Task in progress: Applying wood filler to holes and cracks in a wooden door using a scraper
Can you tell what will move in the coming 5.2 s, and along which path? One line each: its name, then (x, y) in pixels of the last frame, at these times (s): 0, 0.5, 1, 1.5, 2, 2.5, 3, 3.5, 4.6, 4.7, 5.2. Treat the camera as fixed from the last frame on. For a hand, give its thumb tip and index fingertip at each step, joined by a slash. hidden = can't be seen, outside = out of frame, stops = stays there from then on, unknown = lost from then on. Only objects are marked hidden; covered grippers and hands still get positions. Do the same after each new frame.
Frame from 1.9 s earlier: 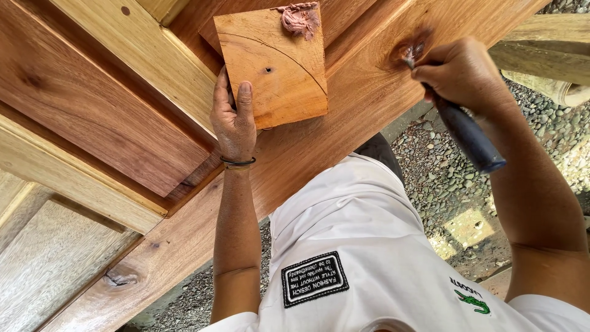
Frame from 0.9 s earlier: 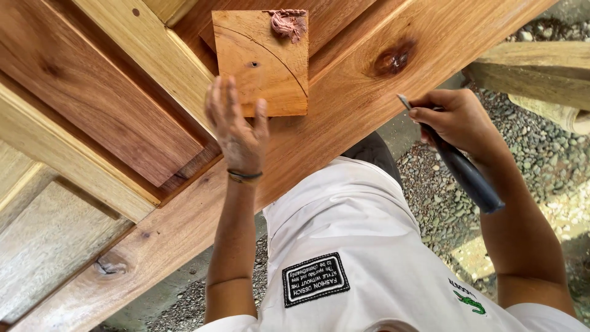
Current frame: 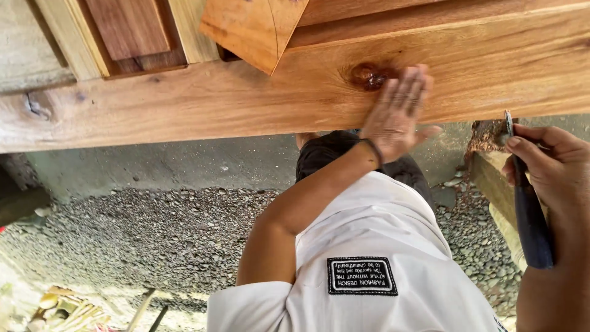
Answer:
chisel with dark blue handle: (525, 194) (534, 194) (537, 192) (544, 189) (565, 198) (556, 197) (557, 202) (535, 203) (542, 163) (545, 163) (503, 149)
left hand: (437, 130)/(426, 76) (441, 125)/(409, 74) (407, 113)/(364, 77) (350, 98)/(307, 73) (496, 134)/(483, 79) (308, 95)/(258, 90) (451, 119)/(434, 74) (402, 121)/(357, 91) (408, 106)/(370, 68) (392, 107)/(358, 71) (395, 114)/(358, 76)
right hand: (508, 138)/(509, 134) (512, 141)/(510, 137) (515, 142)/(517, 136) (520, 140)/(521, 135) (550, 144)/(553, 140) (539, 147)/(538, 144) (541, 148)/(541, 150) (516, 152)/(516, 156) (550, 117)/(547, 104) (559, 119)/(555, 106) (510, 104)/(505, 98)

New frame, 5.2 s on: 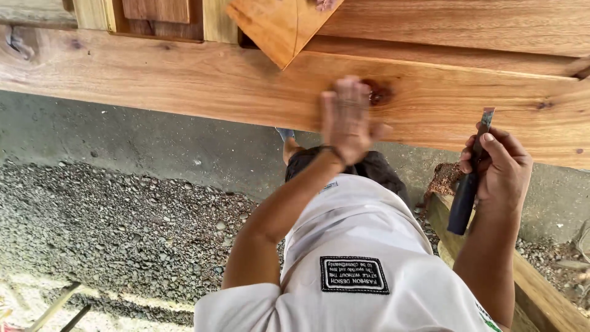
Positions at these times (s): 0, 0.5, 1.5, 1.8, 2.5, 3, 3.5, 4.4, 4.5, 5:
chisel with dark blue handle: (471, 172) (409, 161) (225, 72) (229, 71) (232, 76) (232, 100) (207, 90) (202, 87) (204, 92) (218, 90)
left hand: (387, 128)/(363, 87) (344, 135)/(334, 94) (137, 64)/(97, 43) (136, 63)/(97, 43) (137, 63)/(98, 43) (135, 62)/(97, 43) stops
right hand: (482, 136)/(478, 131) (415, 124)/(411, 119) (219, 69)/(214, 58) (223, 65)/(218, 54) (224, 65)/(220, 58) (214, 74)/(216, 74) (196, 58)/(196, 61) (192, 57)/(190, 65) (193, 63)/(191, 70) (201, 60)/(205, 56)

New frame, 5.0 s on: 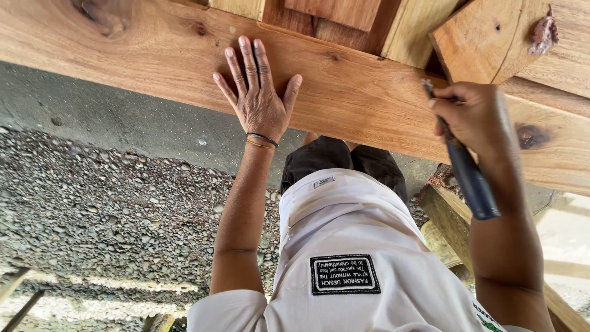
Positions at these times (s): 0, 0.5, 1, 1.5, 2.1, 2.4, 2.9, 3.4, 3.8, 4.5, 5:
square wooden board with pink filler: (492, 39) (492, 39) (492, 39) (492, 39) (492, 39) (492, 39) (492, 39) (492, 39) (490, 42) (407, 47) (145, 45)
chisel with dark blue handle: (456, 149) (432, 134) (429, 143) (487, 161) (561, 164) outside outside outside outside outside (414, 130)
left hand: (299, 75)/(255, 43) (300, 75)/(255, 42) (299, 74)/(255, 44) (409, 114)/(396, 69) (361, 73)/(322, 39) outside outside (571, 94)/(559, 89) (472, 76)/(429, 61) (370, 88)/(364, 87) (135, 116)/(119, 91)
right hand: (430, 106)/(429, 100) (406, 92)/(402, 95) (397, 106)/(397, 113) (453, 115)/(452, 107) (532, 112)/(528, 108) (576, 105)/(576, 101) outside outside outside outside (432, 100)/(436, 89)

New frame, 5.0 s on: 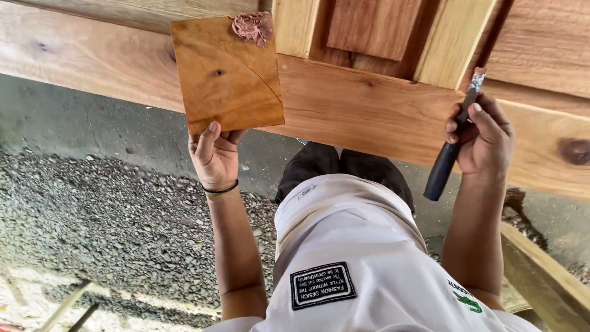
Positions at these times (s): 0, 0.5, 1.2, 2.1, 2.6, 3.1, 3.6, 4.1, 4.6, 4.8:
square wooden board with pink filler: (228, 73) (215, 48) (222, 14) (241, 26) (238, 26) (237, 25) (248, 20) (242, 16) outside outside
chisel with dark blue handle: (455, 136) (395, 134) (303, 53) (306, 54) (311, 52) (354, 48) (319, 26) (359, 24) (381, 59) (385, 61)
left hand: (216, 126)/(205, 108) (187, 90)/(189, 70) (165, 19)/(180, 6) outside outside outside outside outside outside outside
right hand: (471, 108)/(475, 97) (401, 104)/(392, 100) (301, 39)/(302, 31) (293, 66)/(294, 50) (297, 61)/(296, 49) (307, 57)/(306, 51) (295, 33)/(298, 28) (310, 35)/(303, 38) (379, 38)/(394, 18) (370, 60)/(386, 40)

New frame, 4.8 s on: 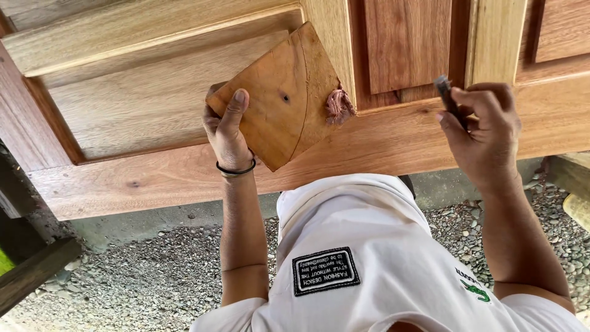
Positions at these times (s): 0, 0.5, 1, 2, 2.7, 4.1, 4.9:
square wooden board with pink filler: (285, 96) (306, 100) (304, 100) (274, 79) (262, 85) stops
chisel with dark blue handle: (459, 113) (439, 147) (430, 151) (416, 120) (409, 109) (422, 140) (420, 137)
left hand: (241, 93)/(237, 93) (270, 93)/(265, 93) (272, 103)/(263, 94) (239, 80)/(240, 83) (225, 80)/(222, 78) (226, 86)/(224, 85) (227, 88)/(225, 87)
right hand: (441, 113)/(455, 96) (399, 126)/(393, 114) (392, 128)/(383, 115) (413, 122)/(410, 108) (405, 109)/(404, 101) (399, 106)/(398, 107) (397, 102)/(393, 108)

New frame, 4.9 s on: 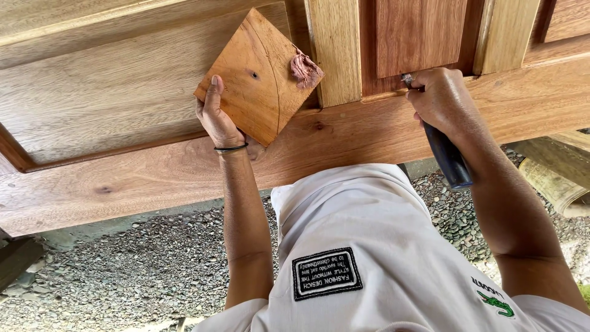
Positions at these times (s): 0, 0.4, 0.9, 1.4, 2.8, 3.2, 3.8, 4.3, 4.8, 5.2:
square wooden board with pink filler: (259, 77) (258, 79) (258, 78) (257, 79) (256, 79) (257, 78) (256, 79) (255, 79) (281, 90) (286, 91)
chisel with dark blue handle: (435, 132) (438, 135) (434, 131) (437, 124) (431, 135) (437, 129) (439, 134) (434, 136) (413, 162) (413, 164)
left hand: (216, 79)/(213, 78) (216, 79)/(212, 76) (215, 80)/(212, 76) (214, 80)/(211, 76) (214, 79)/(213, 80) (214, 80)/(213, 79) (215, 80)/(214, 81) (214, 80)/(213, 81) (240, 82)/(239, 87) (245, 84)/(243, 89)
right hand: (411, 93)/(407, 100) (411, 99)/(406, 102) (409, 94)/(403, 99) (413, 91)/(404, 98) (404, 99)/(403, 95) (413, 93)/(403, 92) (411, 101)/(412, 96) (408, 100)/(407, 95) (370, 121)/(365, 119) (367, 121)/(363, 118)

